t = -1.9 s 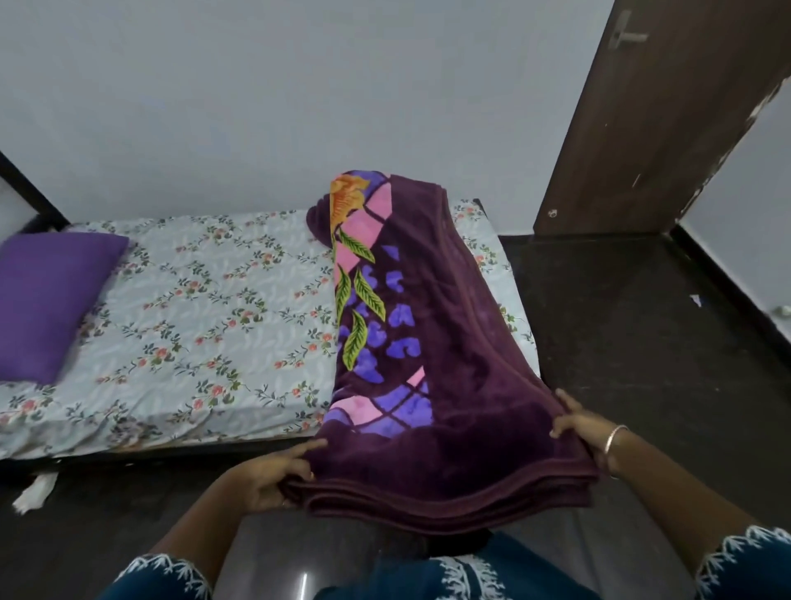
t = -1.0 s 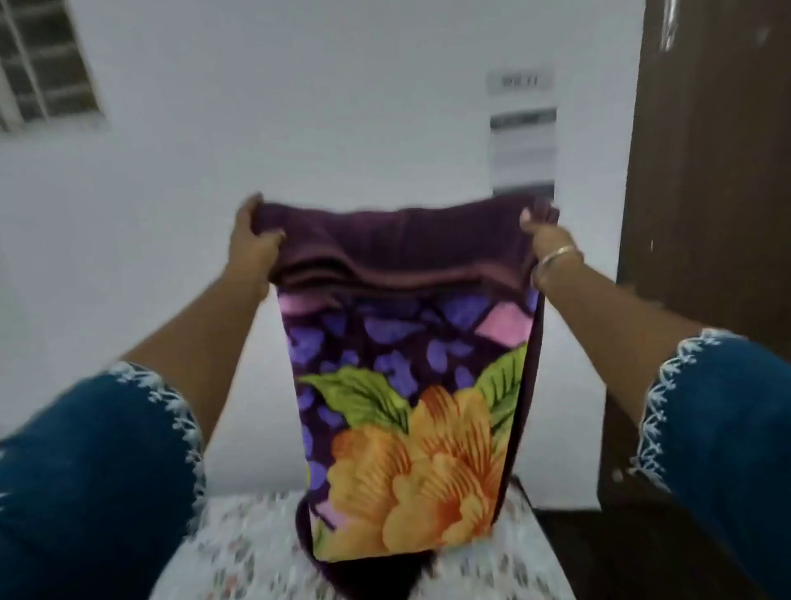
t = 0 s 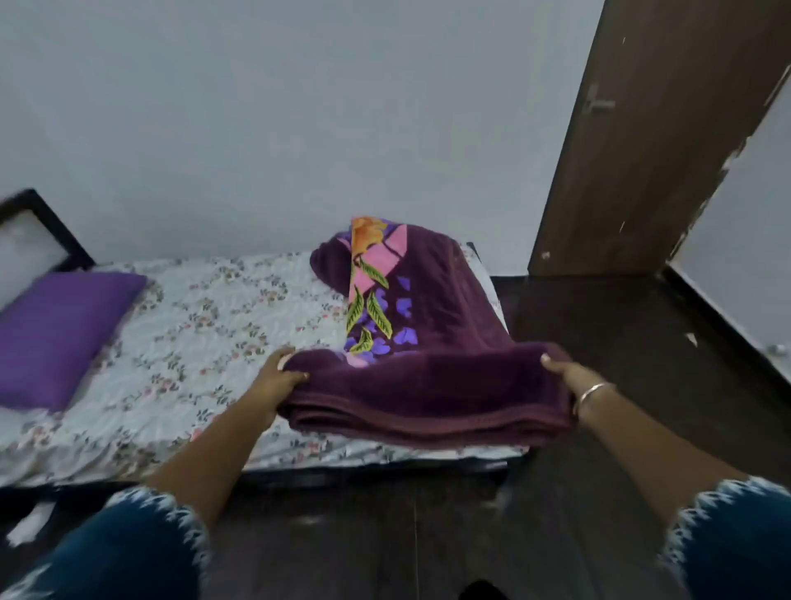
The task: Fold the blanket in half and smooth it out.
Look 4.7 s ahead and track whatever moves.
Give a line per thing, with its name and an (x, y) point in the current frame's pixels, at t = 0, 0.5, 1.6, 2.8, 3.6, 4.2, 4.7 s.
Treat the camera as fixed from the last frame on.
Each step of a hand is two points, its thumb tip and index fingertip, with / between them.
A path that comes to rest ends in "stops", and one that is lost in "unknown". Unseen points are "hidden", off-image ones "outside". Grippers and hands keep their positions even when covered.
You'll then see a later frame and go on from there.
purple floral blanket: (420, 328) (444, 376) (458, 412) (400, 339) stops
left hand: (303, 382)/(297, 351) (334, 484)/(328, 469) (354, 561)/(340, 546) (505, 317)/(508, 312) (537, 205)/(536, 204) (502, 186)/(501, 184) (445, 211)/(442, 212)
right hand: (536, 362)/(531, 369) (576, 432)/(580, 438) (580, 519)/(575, 514) (547, 305)/(538, 305) (541, 197)/(535, 197) (506, 176)/(501, 176) (450, 200)/(446, 202)

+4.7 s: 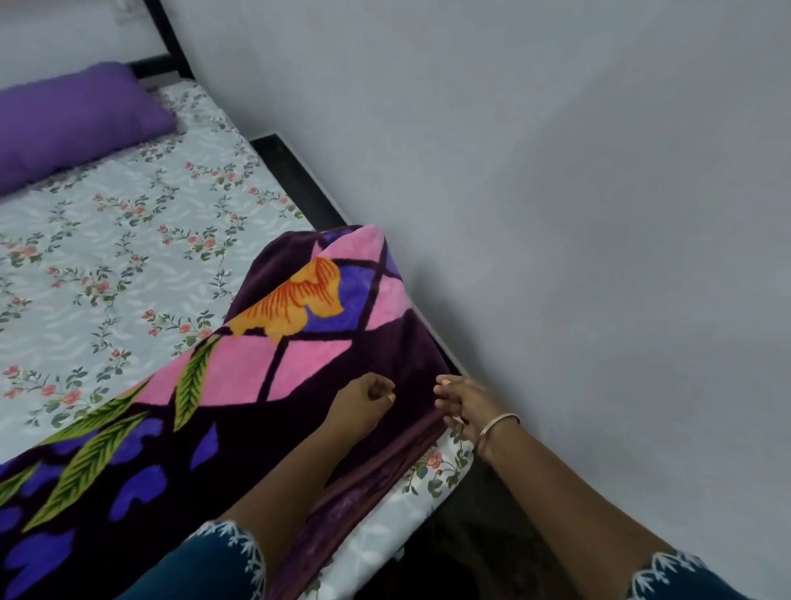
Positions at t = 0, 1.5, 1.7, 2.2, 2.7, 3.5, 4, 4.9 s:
purple floral blanket: (229, 439) (195, 457) (212, 467) (209, 480) (280, 417) (263, 451) (251, 455) (252, 459)
left hand: (393, 397)/(393, 390) (202, 418)/(167, 408) (197, 443)/(173, 431) (189, 459)/(175, 443) (345, 314)/(317, 285) (415, 467)/(401, 412) (391, 479)/(383, 448) (394, 425)/(375, 393)
right hand: (444, 384)/(436, 379) (215, 490)/(205, 471) (304, 385)/(321, 389) (282, 377)/(290, 359) (452, 280)/(473, 268) (439, 408)/(453, 425) (423, 409)/(426, 413) (408, 412)/(399, 380)

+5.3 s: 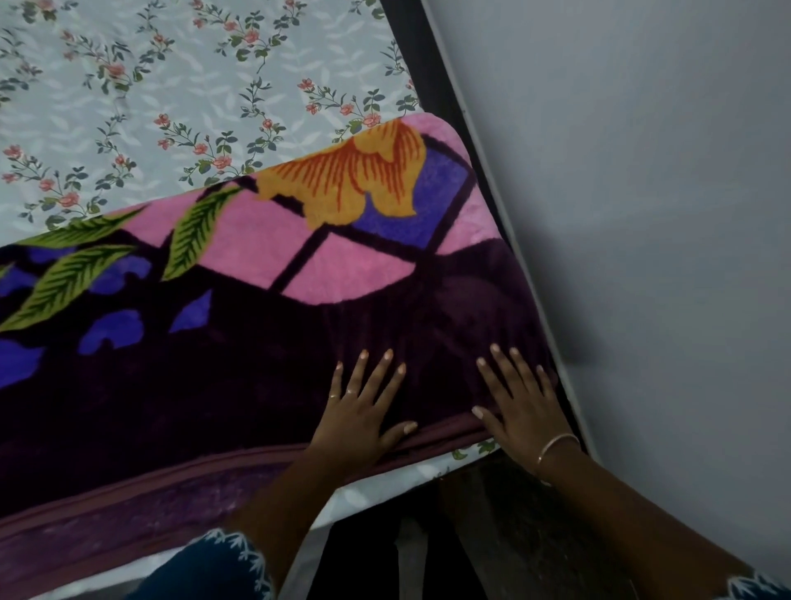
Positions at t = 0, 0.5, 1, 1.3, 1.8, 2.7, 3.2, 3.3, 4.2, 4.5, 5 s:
purple floral blanket: (272, 334) (281, 335) (265, 343) (250, 368) (258, 367) (240, 380) (220, 375) (223, 374) (203, 381) (143, 409) (53, 444)
left hand: (413, 421)/(401, 366) (383, 436)/(428, 413) (353, 490)/(345, 464) (349, 501)/(349, 493) (306, 449)/(301, 428) (249, 578)/(267, 537) (224, 538)/(214, 502) (209, 523)/(196, 494) (114, 563)/(88, 558) outside outside
right hand: (478, 407)/(486, 360) (517, 398)/(468, 379) (521, 434)/(495, 407) (514, 433)/(509, 418) (501, 399)/(488, 377) (566, 441)/(561, 429) (368, 491)/(349, 465) (336, 477)/(322, 452) (207, 546)/(145, 532) (75, 583)/(61, 565) (24, 564)/(27, 539)

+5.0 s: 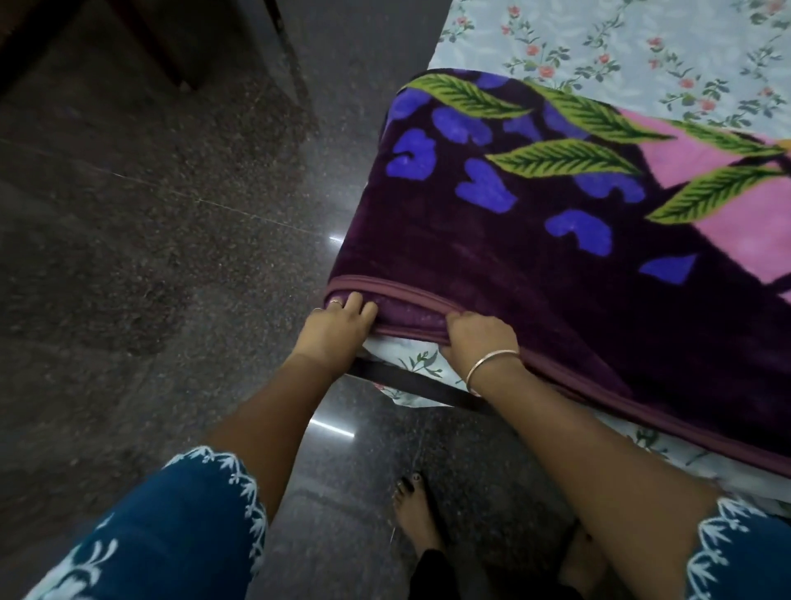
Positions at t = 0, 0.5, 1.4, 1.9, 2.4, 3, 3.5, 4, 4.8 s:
purple floral blanket: (593, 260) (586, 258) (596, 253) (581, 250) (566, 266) (636, 274) (684, 287) (679, 295) (782, 322)
left hand: (347, 334)/(363, 308) (323, 346)/(325, 332) (377, 286)/(380, 251) (301, 347)/(323, 294) (286, 348)/(295, 311) (488, 403)/(502, 357) (572, 434)/(591, 416) (638, 453)/(657, 425) outside
right hand: (450, 342)/(457, 324) (442, 386)/(441, 362) (460, 325)/(453, 309) (464, 380)/(462, 370) (452, 384)/(448, 366) (551, 416)/(544, 374) (722, 462)/(718, 429) (753, 479)/(757, 437) outside

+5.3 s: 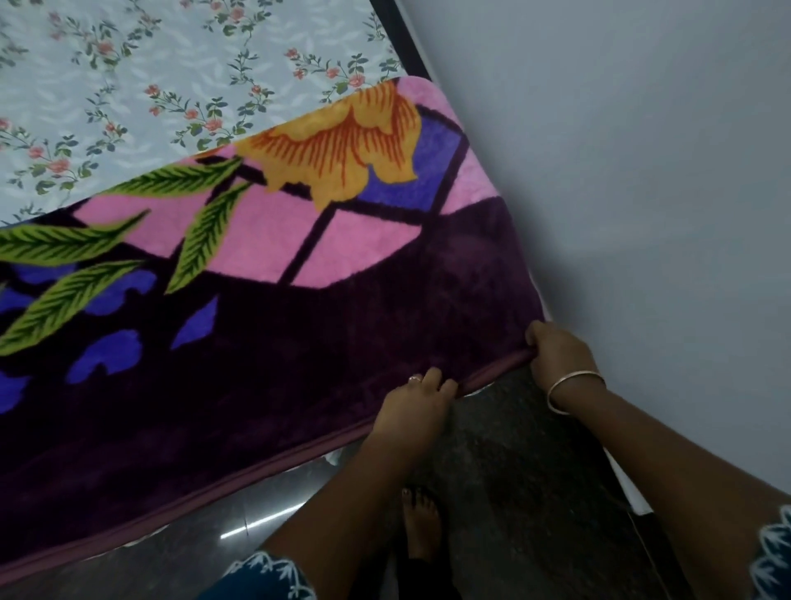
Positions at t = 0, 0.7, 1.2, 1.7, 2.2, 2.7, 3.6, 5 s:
purple floral blanket: (272, 309) (253, 294) (238, 269) (255, 258) (256, 278) (205, 287) (123, 313) (116, 339)
left hand: (440, 404)/(449, 380) (240, 248)/(230, 221) (219, 194)/(198, 169) (256, 204)/(242, 176) (254, 213)/(235, 183) (117, 262)/(99, 223) outside outside
right hand: (545, 355)/(534, 350) (309, 246)/(317, 222) (248, 185)/(252, 157) (304, 183)/(299, 150) (366, 126)/(408, 103) (117, 272)/(127, 246) (32, 239)/(64, 223) (120, 330)/(147, 290)

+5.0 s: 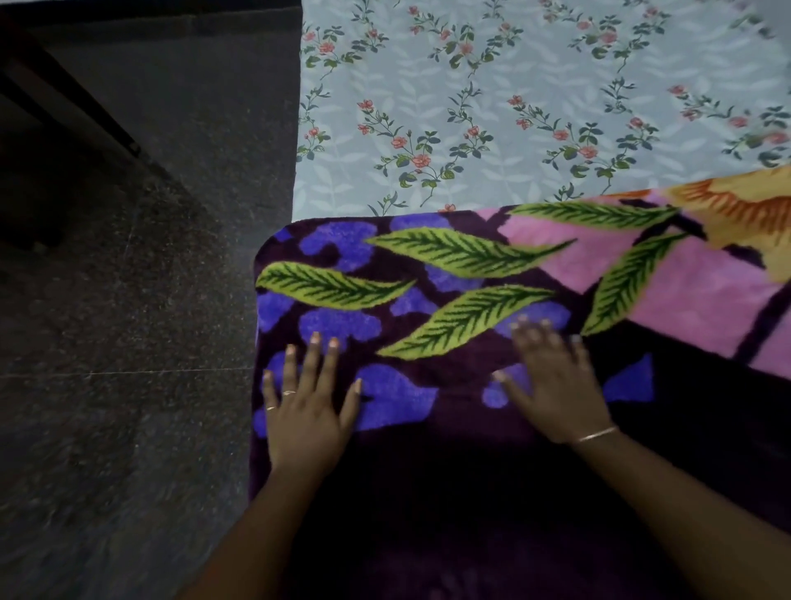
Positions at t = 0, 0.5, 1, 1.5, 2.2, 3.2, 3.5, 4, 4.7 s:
purple floral blanket: (531, 384) (570, 404) (610, 411) (595, 411) (558, 399) (471, 418) (474, 388) (452, 376) (410, 376)
left hand: (345, 384)/(317, 346) (428, 496)/(421, 453) (396, 549)/(355, 495) (391, 497)/(372, 461) (379, 521)/(397, 411) (302, 528)/(356, 472) (326, 401)/(360, 392) (291, 321)/(339, 293) (290, 266)/(295, 261)
right hand: (514, 368)/(535, 327) (446, 482)/(448, 430) (640, 535)/(673, 491) (469, 526)/(500, 484) (405, 531)/(430, 479) (330, 531)/(364, 538) (324, 443)/(354, 445) (296, 539)/outside (286, 520)/(302, 575)

